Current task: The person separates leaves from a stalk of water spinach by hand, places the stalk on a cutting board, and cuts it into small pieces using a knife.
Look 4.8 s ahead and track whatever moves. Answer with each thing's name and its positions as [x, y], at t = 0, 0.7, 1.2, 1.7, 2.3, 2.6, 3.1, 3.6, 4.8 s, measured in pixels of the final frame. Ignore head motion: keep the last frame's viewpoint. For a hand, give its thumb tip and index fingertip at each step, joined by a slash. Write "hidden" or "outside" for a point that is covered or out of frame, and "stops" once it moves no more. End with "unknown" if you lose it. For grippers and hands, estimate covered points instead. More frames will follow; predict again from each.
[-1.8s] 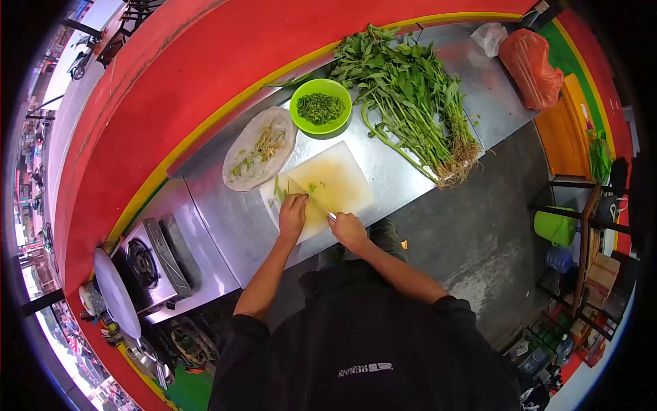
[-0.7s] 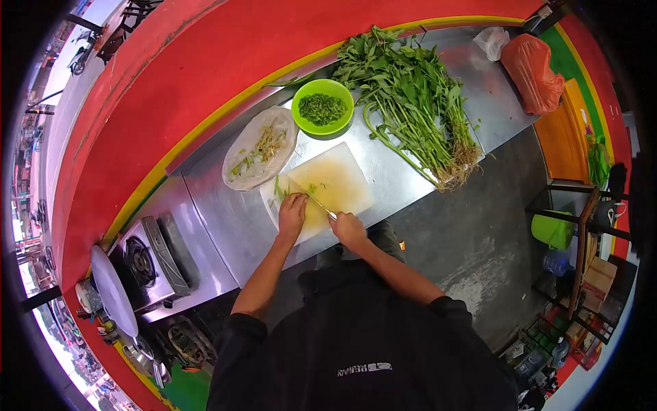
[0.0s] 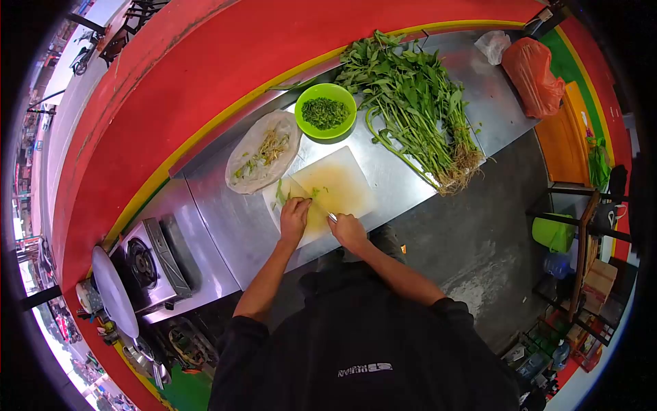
kitchen knife: [315, 201] [316, 204] [316, 204] [317, 205] [313, 203] [316, 205] [315, 206] [318, 209] [329, 205]
right hand: [328, 217]/[338, 222] [331, 220]/[341, 226] [331, 221]/[342, 226] [332, 221]/[341, 226] [328, 216]/[338, 223] [329, 220]/[340, 225] [329, 222]/[340, 226] [331, 223]/[341, 227] [343, 218]/[354, 220]

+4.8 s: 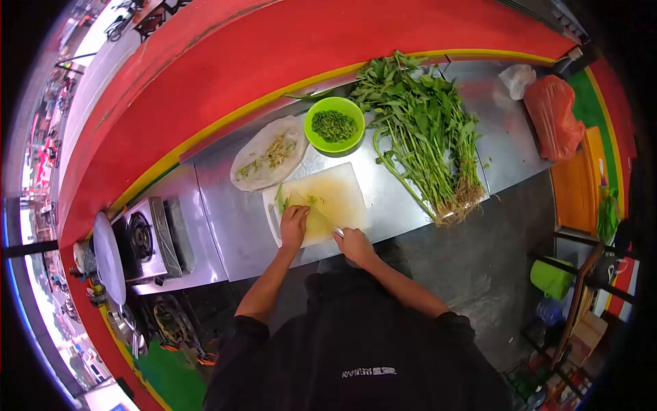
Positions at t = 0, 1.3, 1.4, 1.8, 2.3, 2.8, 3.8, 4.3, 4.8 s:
right hand: [334, 231]/[344, 235] [325, 229]/[338, 237] [324, 229]/[336, 236] [321, 225]/[333, 233] [319, 225]/[332, 232] stops

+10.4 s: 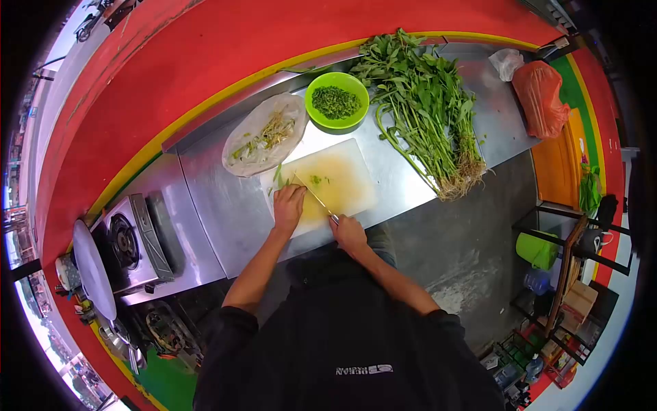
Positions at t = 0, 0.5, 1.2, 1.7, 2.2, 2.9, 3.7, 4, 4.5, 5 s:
kitchen knife: [317, 198] [322, 199] [321, 199] [319, 198] [320, 201] [316, 198] [322, 197] [327, 201] [334, 200] [337, 201]
right hand: [328, 216]/[341, 223] [330, 217]/[343, 224] [329, 218]/[342, 226] [328, 214]/[340, 221] [328, 219]/[340, 226] [329, 217]/[340, 225] [335, 219]/[348, 226] [337, 224]/[352, 229] [343, 222]/[356, 228] [343, 222]/[354, 238]

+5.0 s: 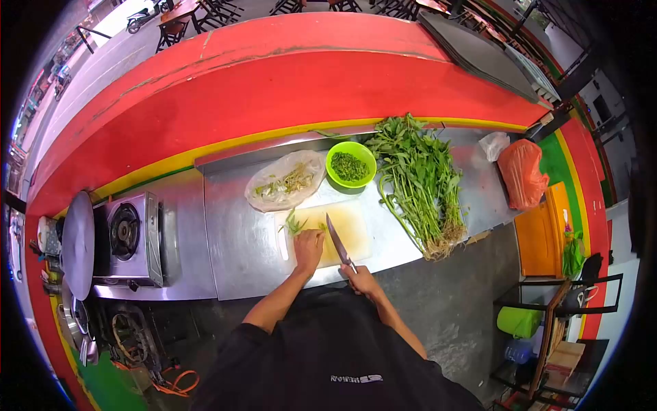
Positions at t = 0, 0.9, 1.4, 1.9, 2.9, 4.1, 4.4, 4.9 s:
kitchen knife: [340, 245] [337, 239] [330, 239] [336, 246] [340, 265] [341, 256] [348, 254] [348, 252]
left hand: [323, 233]/[320, 228] [322, 229]/[324, 226] [328, 249]/[338, 242] [317, 235]/[329, 227] [314, 244]/[320, 221] [317, 247]/[323, 229] [319, 242]/[320, 236] [323, 236]/[320, 243]
right hand: [342, 263]/[349, 278] [337, 259]/[344, 275] [342, 259]/[348, 262] [344, 264]/[351, 267] [351, 276]/[355, 278] [358, 268]/[356, 285] [363, 266]/[360, 283] [361, 262]/[356, 280]

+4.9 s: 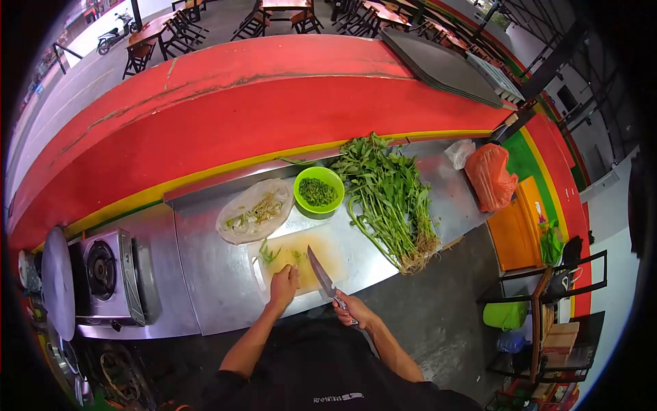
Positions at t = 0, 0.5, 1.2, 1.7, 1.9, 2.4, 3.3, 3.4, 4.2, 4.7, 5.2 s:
kitchen knife: [324, 278] [314, 275] [311, 289] [326, 287] [327, 291] [333, 313] [315, 299] [318, 296] [325, 301] [318, 301] [293, 294]
left hand: [298, 265]/[296, 271] [315, 272]/[322, 275] [297, 258]/[304, 261] [291, 264]/[293, 271] [299, 267]/[295, 266] [290, 276]/[292, 282] [259, 263]/[268, 259] [261, 265]/[266, 261] [264, 261]/[274, 261] [265, 265]/[275, 262] [276, 264]/[279, 261]
right hand: [338, 287]/[336, 304] [329, 289]/[323, 306] [325, 299]/[321, 316] [336, 299]/[330, 315] [335, 311]/[330, 323] [338, 334]/[335, 341] [320, 321]/[323, 327] [321, 323]/[322, 330] [323, 326]/[324, 336] [316, 325]/[318, 331] [298, 316]/[302, 321]

